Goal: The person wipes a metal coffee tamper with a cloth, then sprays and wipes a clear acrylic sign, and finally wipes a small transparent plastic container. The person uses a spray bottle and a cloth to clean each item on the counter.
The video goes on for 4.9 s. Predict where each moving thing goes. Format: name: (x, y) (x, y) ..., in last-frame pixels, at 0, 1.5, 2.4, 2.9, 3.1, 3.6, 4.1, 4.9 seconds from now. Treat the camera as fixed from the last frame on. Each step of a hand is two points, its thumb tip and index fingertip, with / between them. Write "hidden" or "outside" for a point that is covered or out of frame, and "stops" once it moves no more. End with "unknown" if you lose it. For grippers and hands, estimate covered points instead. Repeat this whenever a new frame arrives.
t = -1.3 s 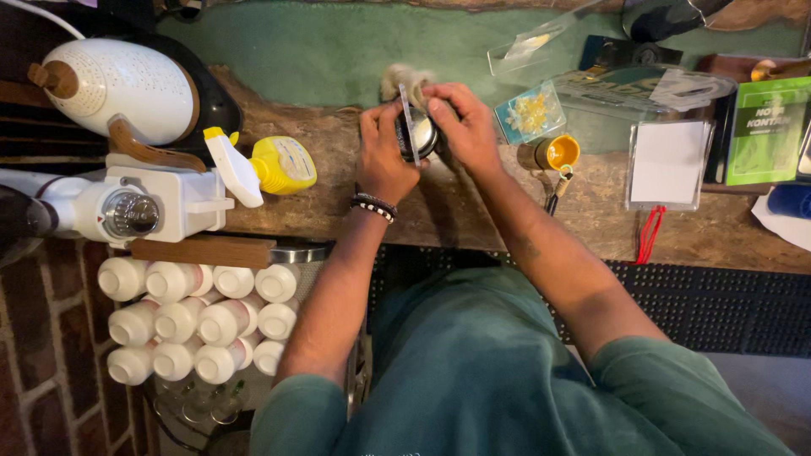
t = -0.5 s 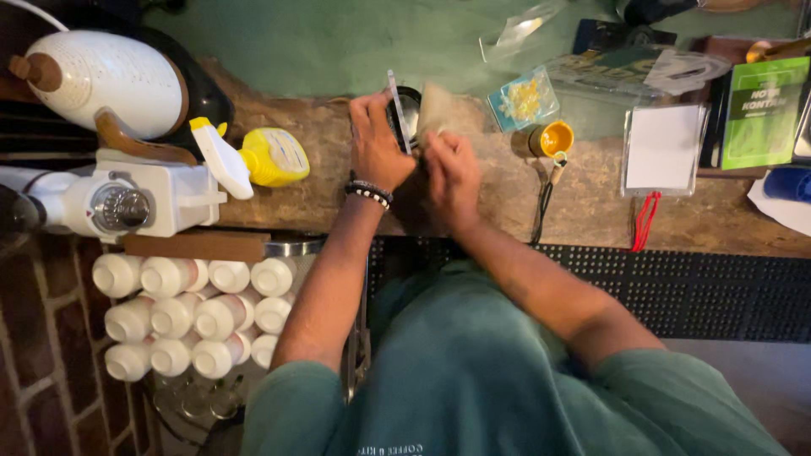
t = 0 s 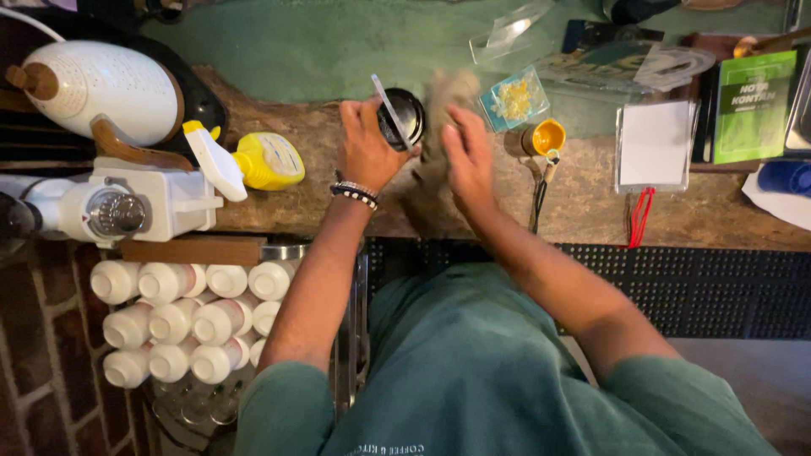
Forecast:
black cylindrical trophy with acrylic kettle topper: (399, 118) (402, 108) (401, 99) stops
beige cleaning cloth: (441, 120) (425, 85) (432, 82) (437, 69) (437, 88) (429, 77) (414, 61) (420, 61)
left hand: (416, 150)/(379, 98) (416, 126)/(371, 93) (410, 137)/(379, 77) (415, 117)/(379, 79) (411, 110)/(382, 75) (402, 105)/(381, 77) (399, 105)/(381, 83) (423, 124)/(384, 83)
right hand: (448, 130)/(450, 111) (435, 97)/(425, 75) (438, 92)/(436, 68) (422, 113)/(423, 98) (421, 129)/(421, 103) (428, 118)/(435, 88) (419, 121)/(427, 79) (427, 63)/(419, 37)

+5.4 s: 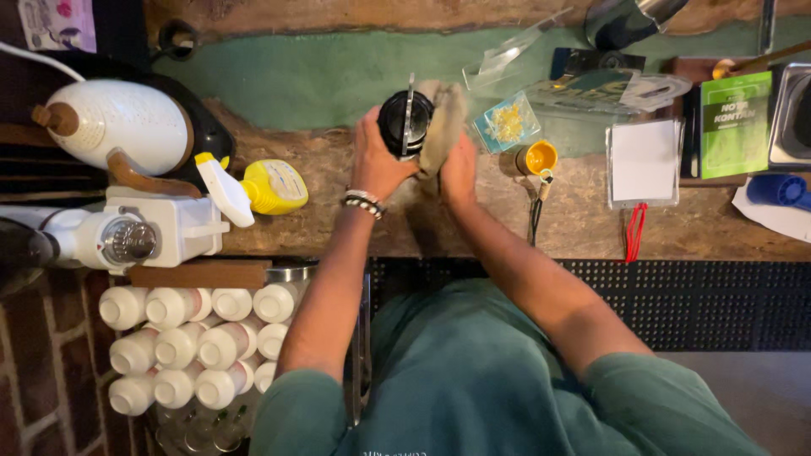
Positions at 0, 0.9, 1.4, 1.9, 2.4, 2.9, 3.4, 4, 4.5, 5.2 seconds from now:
black cylindrical trophy with acrylic kettle topper: (405, 123) (401, 121) (401, 120) (408, 118) (408, 122) (404, 115) (406, 126) (406, 125) (409, 119) (419, 107)
beige cleaning cloth: (441, 122) (433, 103) (423, 84) (435, 121) (405, 84) (427, 94) (423, 92) (426, 100) (432, 107) (436, 82)
left hand: (415, 156)/(379, 106) (419, 140)/(394, 89) (416, 144)/(393, 91) (406, 147)/(395, 92) (422, 147)/(391, 93) (421, 143)/(386, 93) (426, 147)/(391, 88) (419, 147)/(384, 92) (421, 139)/(389, 82) (423, 140)/(420, 71)
right hand: (448, 125)/(434, 110) (433, 119)/(430, 91) (420, 82)/(415, 67) (430, 119)/(424, 94) (404, 83)/(393, 75) (435, 89)/(421, 74) (443, 112)/(440, 87) (442, 112)/(441, 89) (454, 110)/(446, 87) (456, 64)/(446, 96)

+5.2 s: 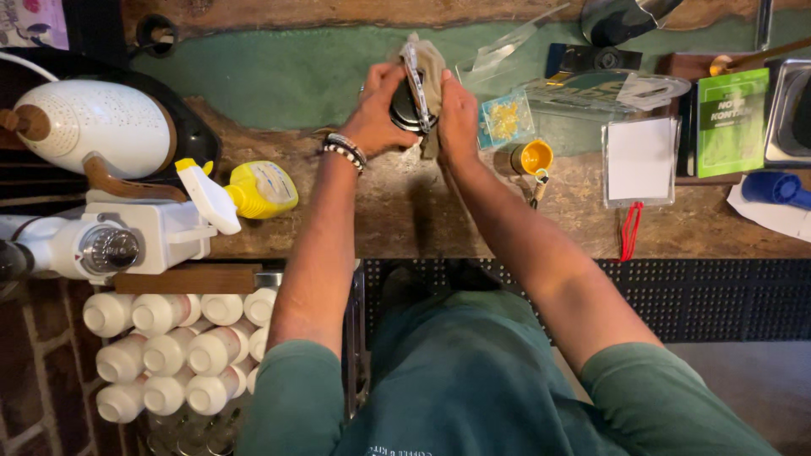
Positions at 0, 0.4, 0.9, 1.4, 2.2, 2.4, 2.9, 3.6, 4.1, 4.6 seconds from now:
black cylindrical trophy with acrylic kettle topper: (412, 104) (406, 99) (406, 105) (400, 103) (387, 99) (391, 101) (402, 99) (384, 132) (408, 129) (410, 117)
beige cleaning cloth: (428, 79) (440, 94) (420, 61) (431, 71) (421, 79) (418, 107) (430, 122) (435, 123) (474, 112) (474, 120)
left hand: (416, 138)/(412, 67) (416, 135)/(399, 65) (418, 134)/(376, 73) (420, 135)/(374, 80) (404, 110)/(375, 78) (407, 112)/(374, 80) (408, 134)/(391, 63) (392, 191)/(391, 88) (405, 168)/(402, 71) (427, 166)/(390, 78)
right hand: (449, 59)/(438, 92) (445, 104)/(434, 80) (443, 76)/(418, 70) (433, 91)/(415, 84) (409, 111)/(399, 115) (391, 135)/(426, 98) (433, 133)/(437, 133) (398, 206)/(369, 97) (423, 194)/(391, 97) (399, 191)/(427, 54)

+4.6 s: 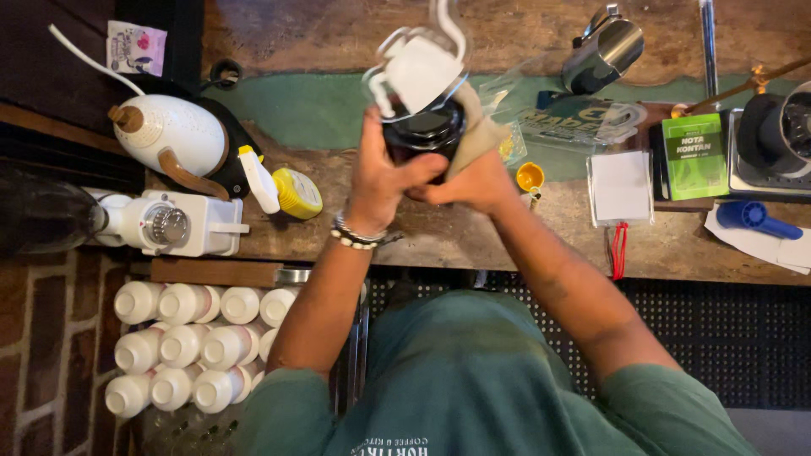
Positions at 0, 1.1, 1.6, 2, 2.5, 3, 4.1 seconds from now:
black cylindrical trophy with acrylic kettle topper: (423, 127) (452, 176) (429, 179) (396, 127) (395, 124) (357, 126) (350, 119)
beige cleaning cloth: (474, 132) (497, 157) (462, 152) (453, 142) (433, 145) (434, 230) (576, 234)
left hand: (435, 161)/(408, 98) (382, 160)/(373, 122) (420, 190)/(424, 125) (428, 142)/(391, 130) (423, 153)/(371, 105) (380, 144)/(336, 115) (359, 133)/(297, 115)
right hand: (411, 188)/(438, 82) (488, 206)/(435, 145) (466, 183)/(428, 155) (430, 187)/(424, 170) (447, 130)/(415, 121) (439, 203)/(418, 208) (583, 242)/(579, 224)

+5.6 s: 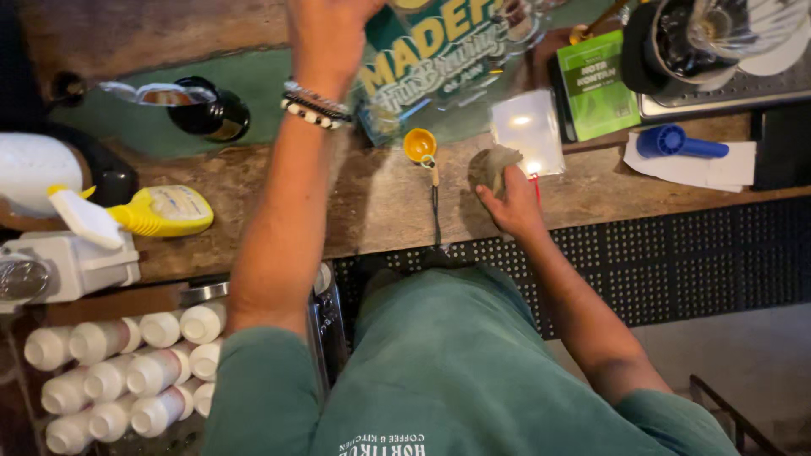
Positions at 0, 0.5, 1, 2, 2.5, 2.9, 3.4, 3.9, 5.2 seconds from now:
green and yellow MADEFA acrylic sign: (437, 57) (278, 130) (300, 191) (305, 224) (308, 236) (277, 193) (278, 187) (275, 199) (267, 211)
yellow spray bottle with white trigger: (142, 213) (142, 213) (142, 213) (142, 213) (157, 187) (333, 239) (355, 250) (379, 250) (406, 208)
clear slotted acrylic base plate: hidden (469, 100) (466, 81) (281, 137) (301, 144) stops
left hand: outside (236, 119)/(220, 119) (271, 163)/(254, 160) (281, 211)/(285, 198) (274, 209)/(278, 194) (238, 177)/(263, 164) (226, 175)/(264, 157) (215, 180)/(250, 169) (205, 199)/(236, 191)
right hand: (479, 187)/(495, 171) (469, 121)/(479, 92) (492, 94)/(489, 64) (307, 185)/(299, 139) (187, 193)/(169, 152) (341, 240)/(329, 201) (339, 239)/(339, 215) (360, 248)/(361, 219) (371, 172)/(385, 167)

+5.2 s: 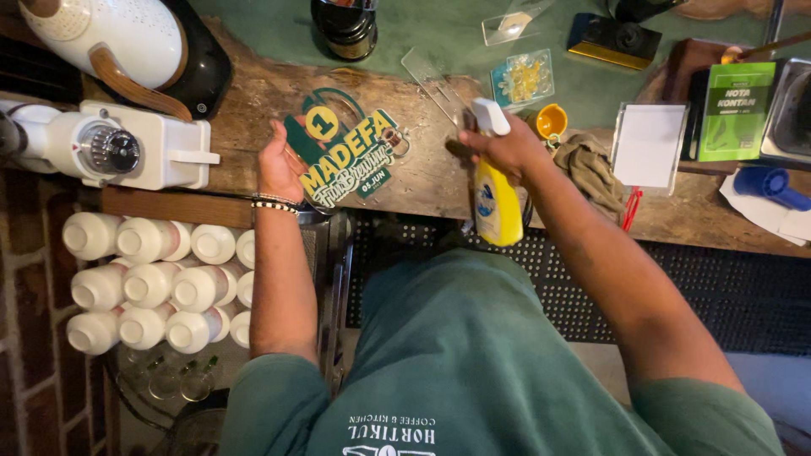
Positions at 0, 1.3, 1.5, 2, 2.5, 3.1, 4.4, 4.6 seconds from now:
beige cleaning cloth: (590, 171) (590, 171) (572, 163) (453, 138) (445, 100) (506, 20) (419, 114) (472, 30)
green and yellow MADEFA acrylic sign: (342, 149) (358, 212) (400, 189) (490, 107) (496, 91) (443, 121) (465, 76) (432, 112)
yellow spray bottle with white trigger: (495, 184) (319, 101) stops
left hand: (273, 118)/(304, 119) (295, 170)/(324, 162) (335, 149)/(371, 138) (406, 102)/(444, 79) (400, 106)/(439, 91) (373, 130)/(400, 75) (342, 107)/(418, 52) (365, 106)/(435, 70)
right hand: (460, 138)/(471, 137) (503, 162)/(516, 143) (565, 194)/(579, 165) (466, 198)/(474, 162) (445, 154)/(448, 105) (475, 86)/(501, 37) (422, 172)/(419, 132) (431, 125)/(440, 75)

